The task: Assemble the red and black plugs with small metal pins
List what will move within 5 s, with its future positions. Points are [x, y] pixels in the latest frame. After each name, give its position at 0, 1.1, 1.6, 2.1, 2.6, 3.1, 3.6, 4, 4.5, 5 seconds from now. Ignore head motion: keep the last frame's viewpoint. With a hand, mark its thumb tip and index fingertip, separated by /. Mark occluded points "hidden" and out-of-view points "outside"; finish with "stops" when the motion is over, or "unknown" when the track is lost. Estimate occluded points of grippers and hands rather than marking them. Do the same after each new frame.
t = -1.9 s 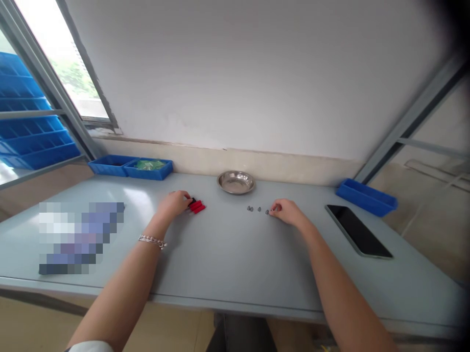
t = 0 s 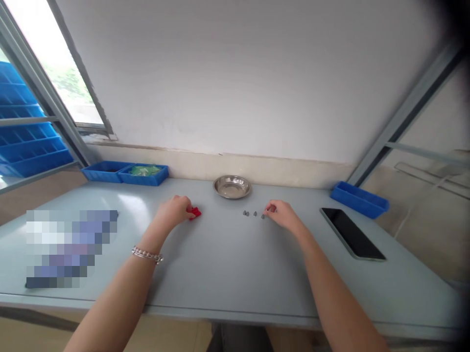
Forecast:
red plug sleeve: [195, 215] [229, 216] [230, 213] [230, 215] stops
small metal pin: [266, 211] [238, 213] [240, 211] [239, 214] [239, 215] [238, 214] [239, 217] stops
left hand: [194, 216]/[190, 214] [226, 221]/[226, 219] stops
right hand: [265, 213]/[266, 214] [236, 215]/[238, 213] [238, 213]/[240, 212] [238, 215]/[240, 213] [237, 217]/[239, 215] [236, 219]/[238, 216] [237, 219]/[237, 218] [236, 216]/[238, 222] [236, 217]/[241, 229] [237, 217]/[242, 227]

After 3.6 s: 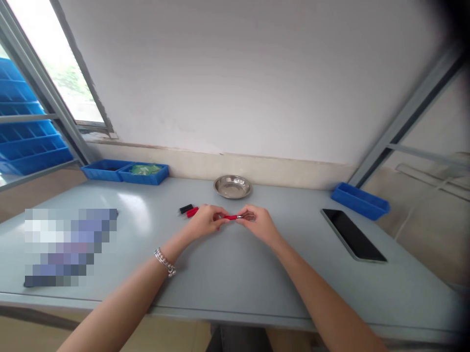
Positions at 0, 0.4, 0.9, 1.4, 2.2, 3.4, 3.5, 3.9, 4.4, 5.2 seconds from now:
red plug sleeve: [231, 217] [229, 217] [228, 217] [230, 218] [230, 219] [180, 194] [179, 197] [184, 203] [185, 205] hidden
small metal pin: [239, 217] [237, 218] [237, 218] [238, 219] [238, 219] [186, 192] [186, 195] [190, 200] [192, 203] hidden
left hand: [230, 220]/[230, 220] [230, 221]/[229, 220] [229, 220]/[229, 220] [228, 220]/[229, 220] [229, 221]/[229, 220] [178, 196]/[178, 195] [178, 198]/[177, 198] [181, 203]/[183, 201] [184, 203]/[184, 202] [199, 216]/[199, 217]
right hand: [237, 219]/[238, 218] [237, 216]/[239, 222] [236, 217]/[242, 229] [237, 217]/[242, 227] [238, 217]/[242, 227] [264, 218]/[269, 212] [264, 218]/[268, 214] stops

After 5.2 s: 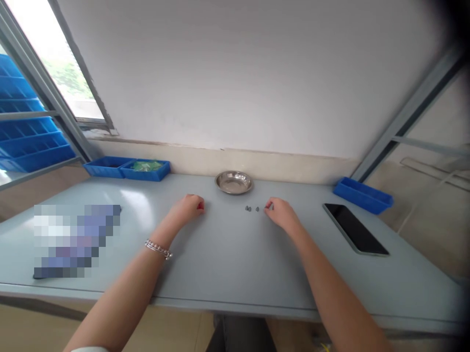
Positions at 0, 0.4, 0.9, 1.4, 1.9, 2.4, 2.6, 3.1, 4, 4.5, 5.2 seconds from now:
red plug sleeve: hidden hidden hidden [229, 212] [231, 212] [231, 213] [231, 212] [231, 211] [233, 211] [230, 211] [226, 203]
small metal pin: [266, 207] [266, 208] [265, 200] [238, 211] [239, 212] [239, 214] [238, 214] [238, 213] [241, 212] [239, 212] [235, 203]
left hand: [201, 211]/[201, 213] [198, 209]/[196, 207] [199, 209]/[197, 211] [227, 217]/[230, 215] [231, 216]/[232, 215] [232, 216]/[233, 217] [231, 215]/[233, 216] [231, 215]/[233, 215] [231, 214]/[234, 213] [231, 214]/[233, 214] [226, 205]/[227, 203]
right hand: [267, 210]/[267, 211] [267, 209]/[267, 210] [263, 204]/[263, 203] [238, 213]/[240, 211] [237, 214]/[242, 213] [238, 216]/[240, 214] [238, 216]/[241, 216] [238, 212]/[245, 223] [240, 209]/[244, 220] [239, 213]/[244, 218] [246, 204]/[250, 209]

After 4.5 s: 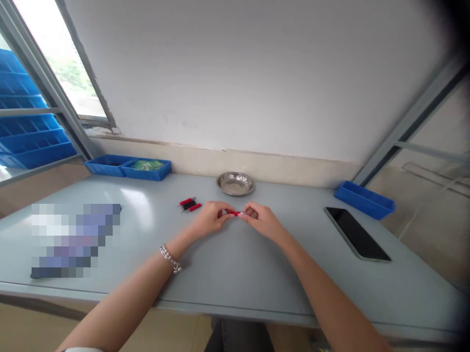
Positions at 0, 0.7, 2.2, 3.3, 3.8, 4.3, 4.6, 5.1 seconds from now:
red plug sleeve: [233, 213] [228, 205] [186, 200] hidden hidden [185, 201] stops
red plug sleeve: [195, 207] [195, 207] [195, 207] [197, 207] [199, 209] [233, 217] [234, 216] [234, 213]
small metal pin: [241, 214] [237, 205] [193, 198] hidden hidden [192, 198] stops
small metal pin: [259, 211] [259, 211] [259, 211] [259, 212] [259, 210] [240, 215] stops
left hand: [233, 216]/[234, 216] [228, 207]/[229, 205] [185, 198]/[184, 198] [195, 210]/[195, 207] [199, 209]/[196, 210] [231, 221]/[232, 220] [232, 220]/[234, 217] [234, 218]/[236, 217]
right hand: [241, 215]/[246, 220] [248, 206]/[252, 211] [260, 215]/[262, 208] [259, 213]/[257, 213] [260, 210]/[258, 210] [240, 217]/[239, 214] [239, 218]/[240, 216] [239, 215]/[242, 217]

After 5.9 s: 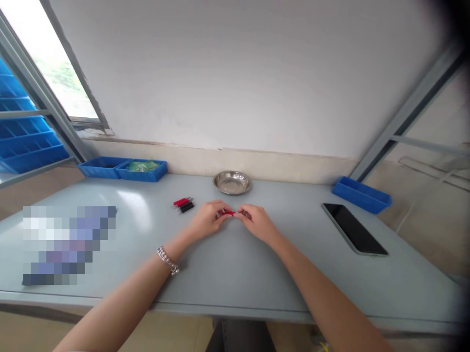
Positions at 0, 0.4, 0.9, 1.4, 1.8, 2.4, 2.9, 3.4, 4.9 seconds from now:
red plug sleeve: [228, 213] [229, 214] [228, 214] [228, 213] [176, 186] [177, 199] [178, 201] hidden hidden
small metal pin: [235, 214] [236, 214] [235, 216] [236, 215] [182, 183] [183, 197] hidden hidden hidden
left hand: [230, 216]/[232, 216] [230, 216]/[232, 215] [232, 216]/[234, 216] [229, 215]/[231, 214] [175, 188]/[175, 188] [174, 200]/[174, 199] [176, 200]/[176, 199] [186, 198]/[185, 198] [192, 209]/[190, 208]
right hand: [235, 215]/[237, 220] [235, 215]/[236, 218] [235, 216]/[237, 221] [237, 214]/[238, 220] [256, 205]/[259, 199] [255, 207]/[254, 205] [256, 209]/[250, 206] [252, 215]/[244, 208] [252, 208]/[251, 207]

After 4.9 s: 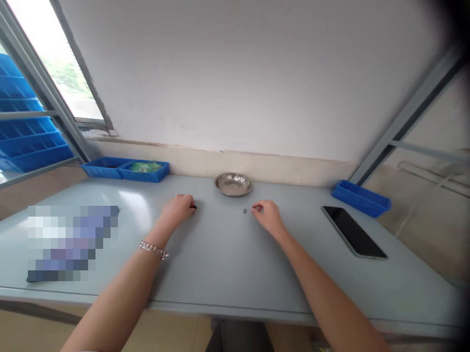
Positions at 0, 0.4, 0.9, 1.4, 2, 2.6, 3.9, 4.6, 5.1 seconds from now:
black plug sleeve: [193, 207] [216, 205] [229, 214] [230, 214] [230, 215] [230, 214] stops
small metal pin: [253, 208] [243, 208] [237, 213] stops
left hand: [193, 209]/[192, 208] [218, 208]/[218, 208] [232, 217]/[234, 218] [232, 217]/[234, 217] [232, 218]/[233, 217] [233, 217]/[235, 218] [232, 214]/[236, 212] stops
right hand: [253, 209]/[251, 209] [244, 211]/[242, 209] [236, 215]/[238, 213] [236, 217]/[238, 215] [235, 215]/[238, 218] [237, 216]/[239, 215] [236, 214]/[238, 217] [238, 210]/[240, 220] [238, 212]/[241, 225]

